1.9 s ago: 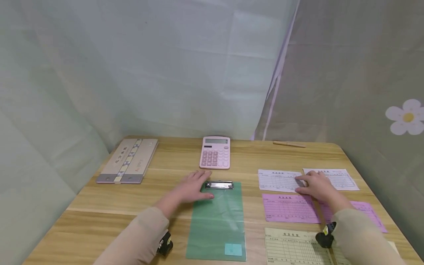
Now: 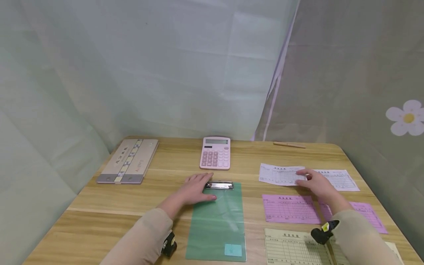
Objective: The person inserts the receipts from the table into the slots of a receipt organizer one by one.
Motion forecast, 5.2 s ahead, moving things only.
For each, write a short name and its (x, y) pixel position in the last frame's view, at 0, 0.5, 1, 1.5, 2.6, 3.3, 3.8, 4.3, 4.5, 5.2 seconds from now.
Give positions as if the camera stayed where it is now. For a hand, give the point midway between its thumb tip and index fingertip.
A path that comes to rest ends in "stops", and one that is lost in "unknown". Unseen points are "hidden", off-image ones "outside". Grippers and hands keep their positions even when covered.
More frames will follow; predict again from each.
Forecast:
white receipt: (283, 175) (281, 173) (274, 169) (262, 175) (226, 204) (222, 203) stops
right hand: (288, 178) (286, 172) (281, 169) (271, 175) (235, 205) (229, 203) stops

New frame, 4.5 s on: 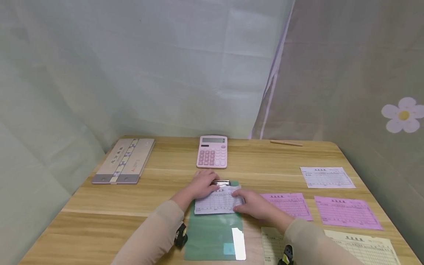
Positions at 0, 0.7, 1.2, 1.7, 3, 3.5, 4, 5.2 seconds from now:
right hand: (225, 202) (224, 201) (222, 198) (223, 196) (227, 196) (260, 195) (284, 201) (294, 205)

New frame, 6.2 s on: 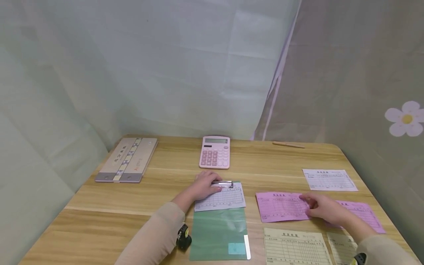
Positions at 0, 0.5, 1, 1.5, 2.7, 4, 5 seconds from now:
pink receipt: (284, 207) (285, 195) (285, 195) (279, 191) (244, 203) (222, 206) (221, 202)
right hand: (295, 205) (295, 201) (292, 197) (287, 189) (253, 196) (229, 199) (226, 197)

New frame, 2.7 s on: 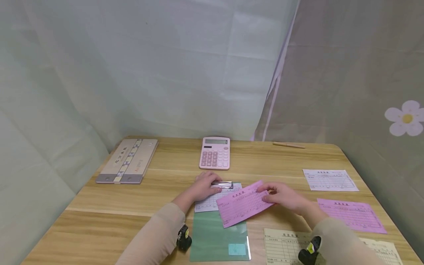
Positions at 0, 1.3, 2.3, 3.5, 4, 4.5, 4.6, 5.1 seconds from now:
pink receipt: (244, 204) (221, 207) (220, 202) (222, 197) stops
right hand: (253, 196) (229, 200) (226, 198) (252, 196) (283, 212) (303, 232) (305, 235) (309, 242)

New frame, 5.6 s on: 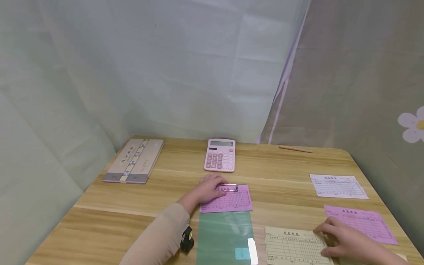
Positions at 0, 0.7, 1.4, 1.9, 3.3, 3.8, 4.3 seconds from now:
yellow receipt: (297, 247) (295, 244) (295, 248) (297, 238) (293, 217) (271, 211) (250, 214)
right hand: (310, 244) (309, 240) (308, 238) (308, 224) (307, 199) (283, 193) (259, 196)

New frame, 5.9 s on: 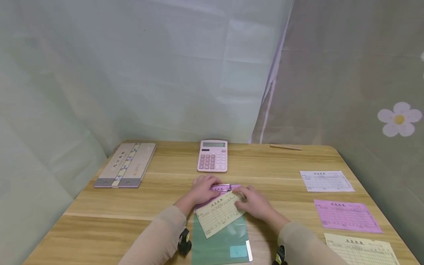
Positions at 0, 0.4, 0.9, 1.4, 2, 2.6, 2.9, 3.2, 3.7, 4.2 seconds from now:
yellow receipt: (221, 213) (219, 211) (218, 211) (217, 204) (217, 200) stops
green clipboard: (221, 236) (220, 232) (222, 231) (222, 224) stops
right hand: (227, 199) (225, 200) (224, 200) (223, 196) (222, 194) (232, 196) (254, 191) (271, 184) (293, 179) (315, 179)

